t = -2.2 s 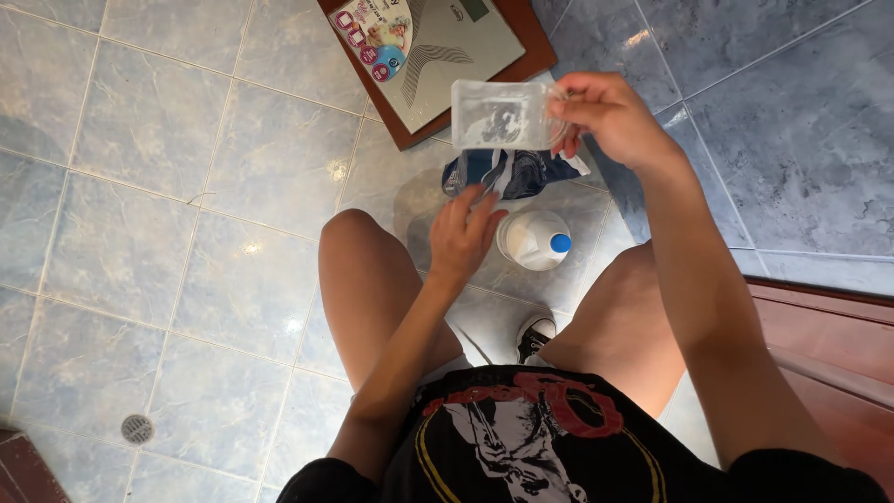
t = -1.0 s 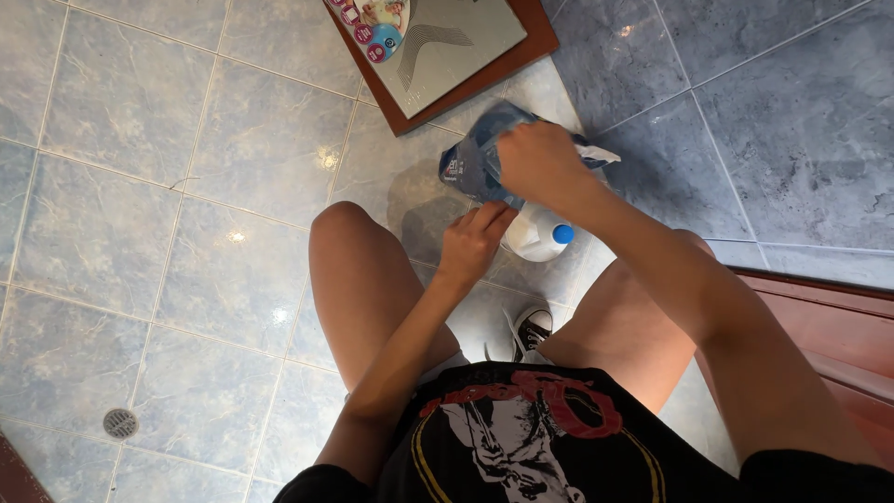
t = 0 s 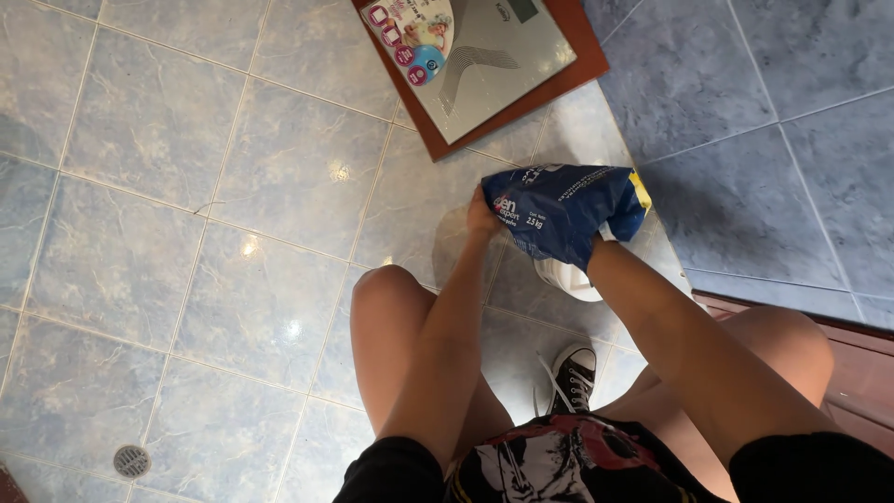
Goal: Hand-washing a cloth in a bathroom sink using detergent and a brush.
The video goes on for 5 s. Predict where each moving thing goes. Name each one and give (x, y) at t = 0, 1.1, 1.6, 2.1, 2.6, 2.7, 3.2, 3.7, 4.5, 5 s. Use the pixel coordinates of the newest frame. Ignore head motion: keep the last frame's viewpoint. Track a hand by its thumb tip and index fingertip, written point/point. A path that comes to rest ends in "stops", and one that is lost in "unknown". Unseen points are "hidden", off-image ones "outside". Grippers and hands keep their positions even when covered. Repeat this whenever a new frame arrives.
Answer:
clear plastic scoop: hidden (631, 222) (652, 210) (683, 217) (702, 175) (693, 173) (639, 120) (768, 318) hidden hidden
blue detergent bag: (562, 207) (569, 201) (552, 199) (544, 212) (574, 221) (578, 222) (583, 179) (583, 179) (583, 179) hidden
left hand: (503, 184)/(487, 180) (499, 203)/(496, 171) (503, 207)/(492, 180) (502, 233)/(475, 176) (504, 227)/(508, 153) (500, 214)/(498, 147) (448, 153)/(449, 143) (412, 290)/(449, 281) unknown
right hand: (532, 208)/(511, 199) (648, 214)/(645, 220) (701, 225)/(694, 228) (742, 237)/(725, 242) (770, 204)/(751, 205) (765, 200)/(745, 203) (711, 157)/(693, 164) outside unknown

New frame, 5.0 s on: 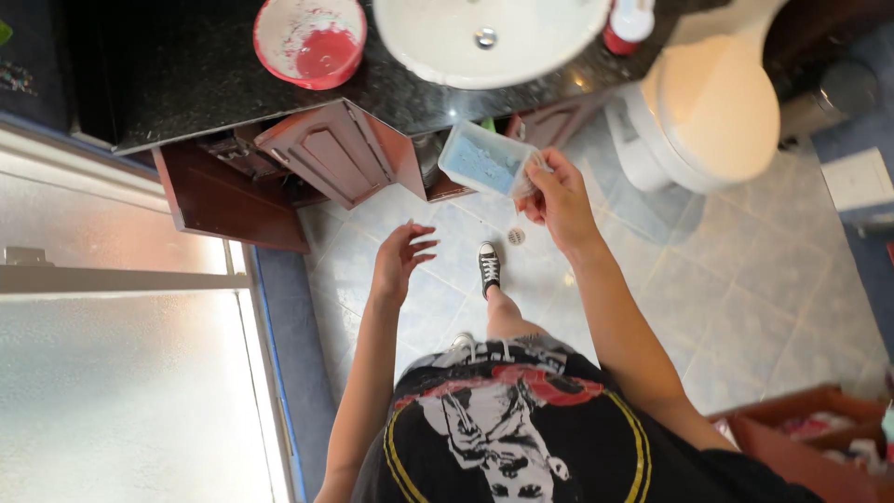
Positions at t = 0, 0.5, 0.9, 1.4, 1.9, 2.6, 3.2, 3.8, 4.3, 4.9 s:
clear plastic scoop: (487, 161) (392, 12) outside outside outside outside outside outside outside outside
red and white bowl: (310, 36) (310, 36) (310, 36) (315, 30) (339, 33) (342, 36) (344, 34) (349, 38) (356, 47) (350, 54)
left hand: (405, 223)/(422, 229) (348, 125)/(365, 131) (297, 71)/(295, 84) (301, 77)/(266, 46) (317, 63)/(286, 31) (322, 75)/(292, 42) (323, 76)/(292, 38) (327, 79)/(294, 39) (330, 74)/(311, 80) (324, 92)/(308, 80)
right hand: (531, 167)/(527, 171) (437, 17)/(436, 25) outside outside outside outside outside outside outside outside

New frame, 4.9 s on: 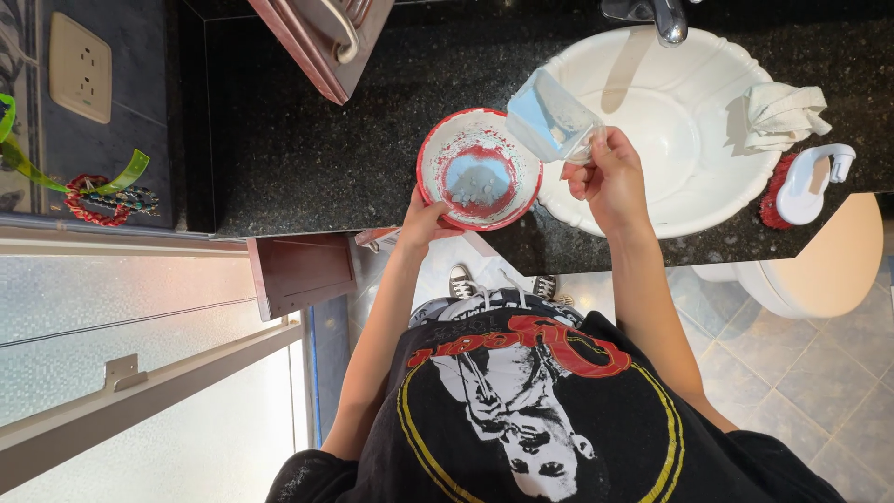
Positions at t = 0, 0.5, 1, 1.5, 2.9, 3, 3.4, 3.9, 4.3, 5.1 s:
clear plastic scoop: (553, 116) (500, 158) (474, 175) stops
red and white bowl: (479, 169) (375, 140) (403, 107) (592, 136) (654, 103) (654, 102) (660, 99) (632, 105) (630, 98) (643, 89)
left hand: (445, 207)/(424, 179) (376, 194)/(342, 182) (394, 169)/(358, 153) (547, 171)/(520, 137) (664, 1)/outside (655, 2)/outside outside outside outside outside
right hand: (602, 135)/(594, 139) (538, 169)/(536, 171) (530, 164)/(527, 182) (619, 186)/(621, 175) (682, 139)/(670, 128) (682, 139)/(671, 127) (687, 136)/(673, 123) (661, 138)/(657, 125) (656, 130)/(652, 117) (669, 118)/(663, 107)

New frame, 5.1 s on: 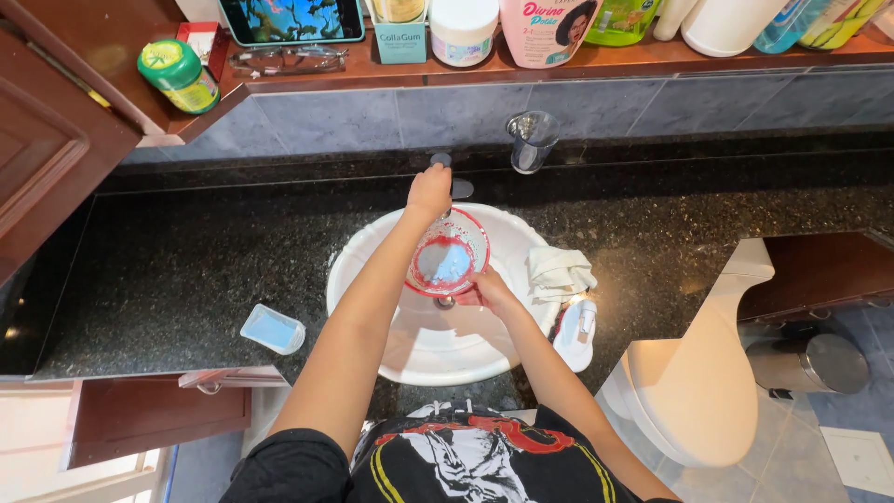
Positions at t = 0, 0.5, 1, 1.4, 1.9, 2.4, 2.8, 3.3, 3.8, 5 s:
left hand: (441, 192)/(442, 181) (418, 206)/(423, 195) (388, 274)/(390, 259) (404, 281)/(401, 268) (449, 228)/(445, 213) (443, 183)/(445, 180) (447, 171)/(443, 163) (449, 174)/(448, 159) (449, 176)/(450, 175) (449, 176)/(450, 171)

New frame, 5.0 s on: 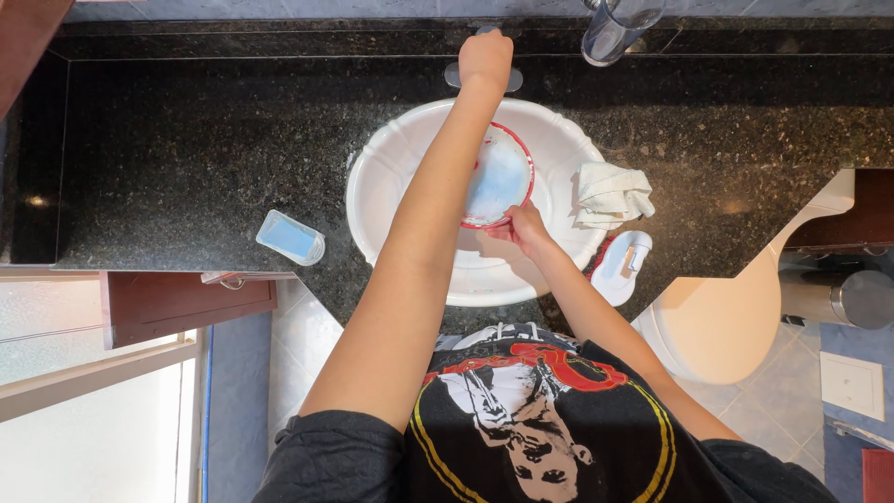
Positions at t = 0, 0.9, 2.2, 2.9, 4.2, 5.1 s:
right hand: (510, 216)/(508, 203) (510, 217)/(507, 200) (519, 209)/(519, 194) stops

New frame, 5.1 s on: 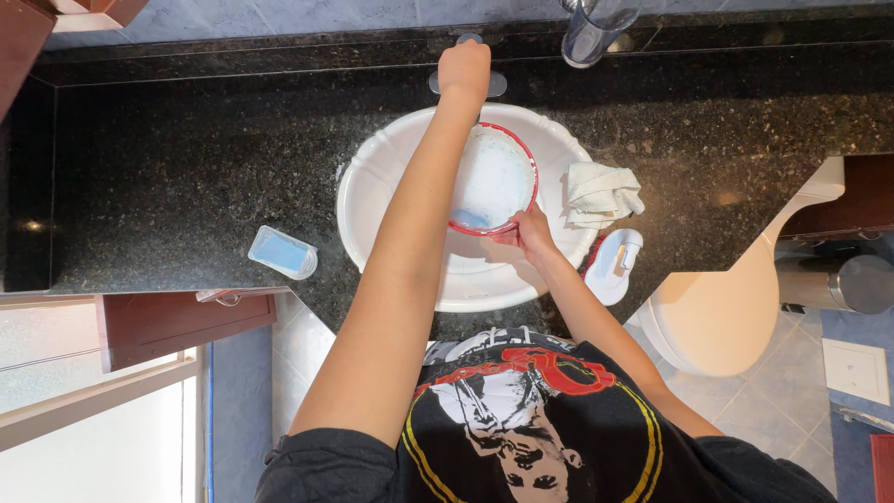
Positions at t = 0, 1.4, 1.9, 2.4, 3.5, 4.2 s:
red and white bowl: (485, 177) (495, 182) (528, 167) (633, 149) (669, 136) (715, 138)
white cloth: (602, 194) (602, 194) (602, 194) (602, 194) (642, 179) (595, 199)
left hand: (470, 74)/(471, 67) (468, 80)/(470, 78) (493, 69)/(459, 82) (542, 157)/(531, 131) (611, 210)/(602, 199) (540, 179)/(531, 178)
right hand: (515, 222)/(517, 199) (528, 224)/(524, 210) (574, 215)/(564, 195) (665, 201)/(666, 186) (693, 179)/(694, 166) (680, 174)/(667, 186)

